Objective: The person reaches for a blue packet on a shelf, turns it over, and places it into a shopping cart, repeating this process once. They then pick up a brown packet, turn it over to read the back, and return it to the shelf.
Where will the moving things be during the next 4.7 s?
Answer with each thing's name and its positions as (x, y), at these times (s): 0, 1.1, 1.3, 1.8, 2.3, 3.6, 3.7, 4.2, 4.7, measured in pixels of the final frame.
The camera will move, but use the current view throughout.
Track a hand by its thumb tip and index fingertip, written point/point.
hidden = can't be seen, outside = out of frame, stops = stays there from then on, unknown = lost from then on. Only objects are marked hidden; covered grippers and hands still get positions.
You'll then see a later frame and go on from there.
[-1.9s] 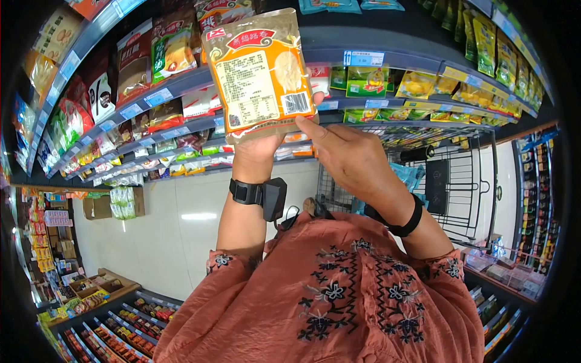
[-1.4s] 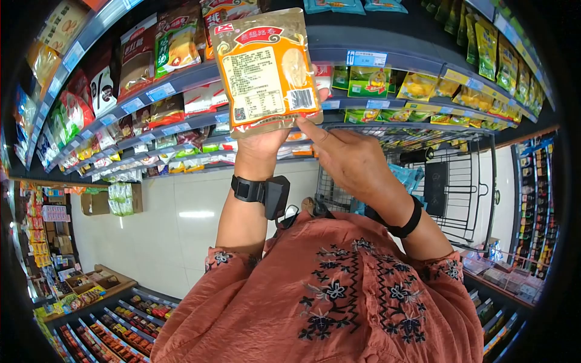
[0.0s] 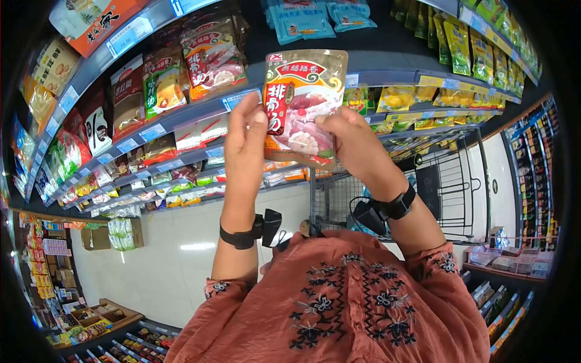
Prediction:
brown pork rib soup seasoning packet: (303, 107) (271, 103) (267, 102) (257, 103) (221, 56) (210, 57) (211, 55) (219, 64) (219, 64)
left hand: (261, 113)/(258, 97) (238, 110)/(243, 108) (233, 110)/(238, 107) (226, 111)/(231, 107) (198, 74)/(199, 71) (197, 80)/(184, 68) (207, 81)/(194, 65) (225, 88)/(215, 72) (319, 170)/(315, 164)
right hand: (320, 119)/(306, 112) (296, 100)/(282, 99) (292, 99)/(278, 98) (273, 108)/(262, 99) (239, 68)/(238, 60) (230, 77)/(243, 65) (235, 76)/(241, 62) (291, 82)/(286, 77) (382, 165)/(379, 166)

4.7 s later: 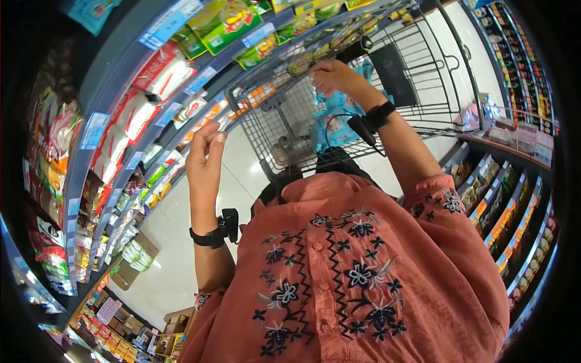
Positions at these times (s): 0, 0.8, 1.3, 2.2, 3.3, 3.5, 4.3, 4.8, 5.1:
light blue seasoning packet: (332, 134) (331, 128) (331, 129) (270, 100) (262, 123) (266, 123) (267, 46) outside outside
left hand: (220, 136)/(216, 127) (256, 123)/(254, 119) (256, 130)/(254, 125) (243, 122)/(247, 110) (247, 133)/(245, 121) (246, 134)/(246, 121) (227, 48)/(225, 29) outside outside
right hand: (313, 74)/(312, 76) (342, 123)/(346, 125) (327, 113)/(323, 110) (308, 52)/(279, 57) (288, 119)/(270, 111) (290, 125)/(273, 109) (329, 57)/(301, 45) outside outside

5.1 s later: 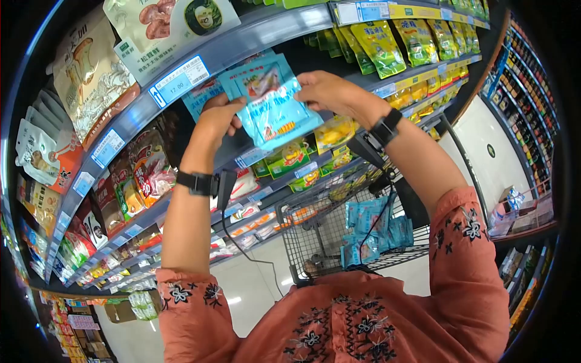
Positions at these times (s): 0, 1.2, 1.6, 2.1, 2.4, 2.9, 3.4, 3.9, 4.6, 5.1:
light blue seasoning packet: (271, 102) (258, 72) (256, 70) (259, 75) stops
light blue seasoning packet: (368, 217) (368, 217) (368, 217) (368, 217) (368, 217) (368, 217) (367, 216) (367, 211) (339, 224) (310, 237)
left hand: (245, 98)/(245, 101) (252, 81)/(252, 69) (256, 95)/(257, 81) (265, 103)/(257, 89) (281, 104)/(276, 90) (333, 227)/(331, 220) (334, 229)/(330, 226) (324, 239)/(321, 236) (306, 231)/(305, 214) (285, 237)/(289, 232)
right hand: (295, 98)/(291, 94) (271, 93)/(260, 85) (272, 91)/(265, 83) (335, 113)/(327, 102) (385, 137)/(380, 129) (383, 216)/(384, 215) (378, 227)/(380, 232) (368, 218)/(368, 220) (360, 208)/(349, 207) (350, 204)/(326, 211)

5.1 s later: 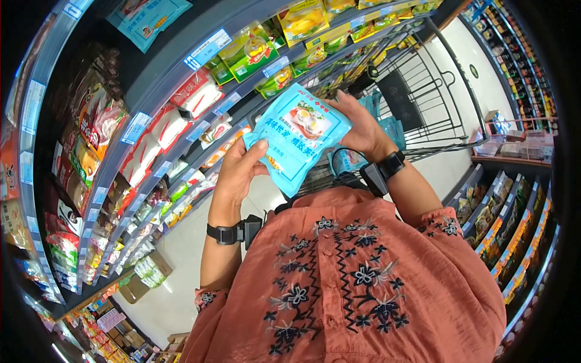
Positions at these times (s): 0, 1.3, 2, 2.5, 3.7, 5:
light blue seasoning packet: (296, 138) (284, 121) (253, 128) (232, 108) (153, 13) (138, 12)
left hand: (265, 140)/(269, 135) (254, 143)/(252, 137) (241, 139)/(233, 119) (223, 133)/(211, 107) (126, 21)/(128, 23) (165, 38)/(155, 25)
right hand: (340, 90)/(310, 103) (306, 121)/(287, 110) (284, 116)/(270, 114) (272, 92)/(263, 98) outside (172, 20)/(163, 17)

